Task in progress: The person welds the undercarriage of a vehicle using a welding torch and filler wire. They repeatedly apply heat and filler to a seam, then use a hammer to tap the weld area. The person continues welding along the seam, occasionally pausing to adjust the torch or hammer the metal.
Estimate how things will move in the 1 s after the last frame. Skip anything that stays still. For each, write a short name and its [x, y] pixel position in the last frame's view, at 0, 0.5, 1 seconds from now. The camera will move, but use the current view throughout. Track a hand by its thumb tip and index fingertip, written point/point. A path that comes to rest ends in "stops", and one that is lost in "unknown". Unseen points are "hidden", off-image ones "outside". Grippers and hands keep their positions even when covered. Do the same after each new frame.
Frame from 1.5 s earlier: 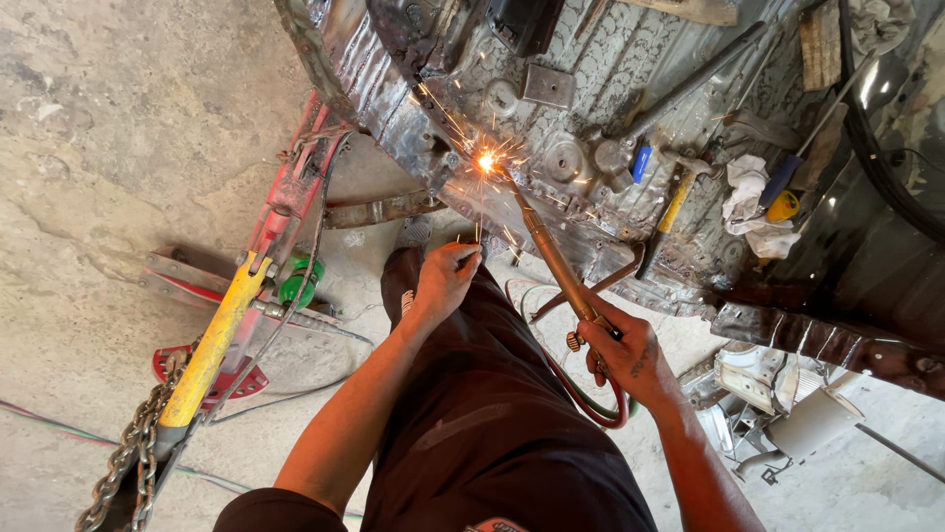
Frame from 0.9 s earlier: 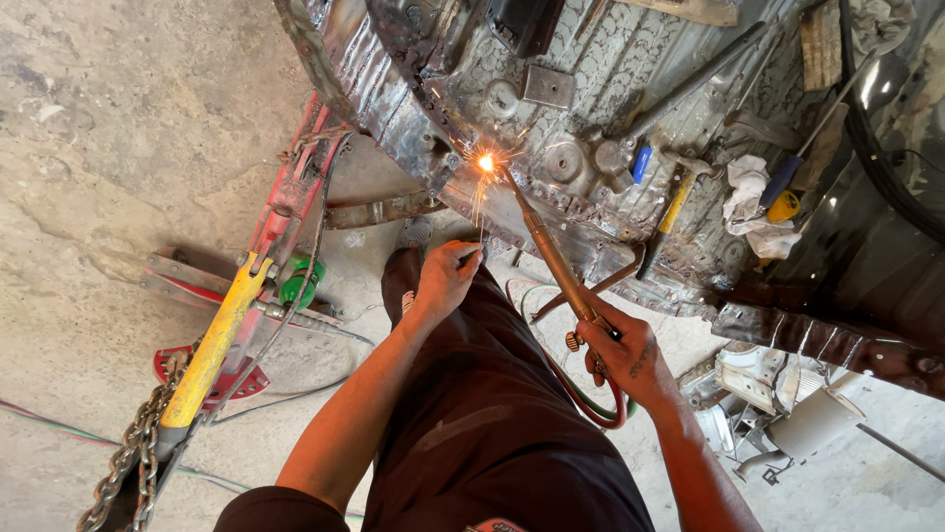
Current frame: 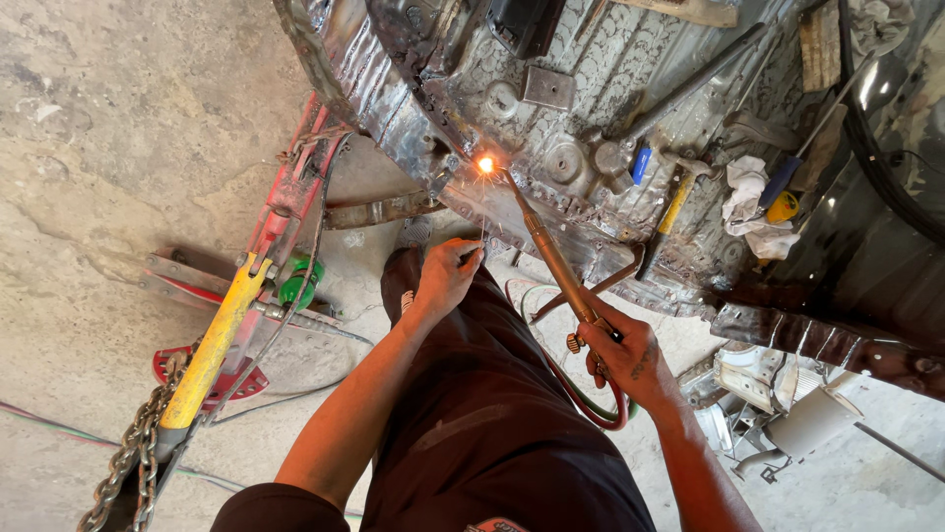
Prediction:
brass welding torch with hoses: [558, 267] [546, 304] [416, 316]
thin filler wire: [483, 225] [463, 255] hidden
left hand: [481, 251]/[481, 242] [459, 287]/[457, 291] [379, 294]/[408, 304]
right hand: [583, 328]/[581, 292] [593, 374]/[583, 336] [486, 358]/[472, 321]

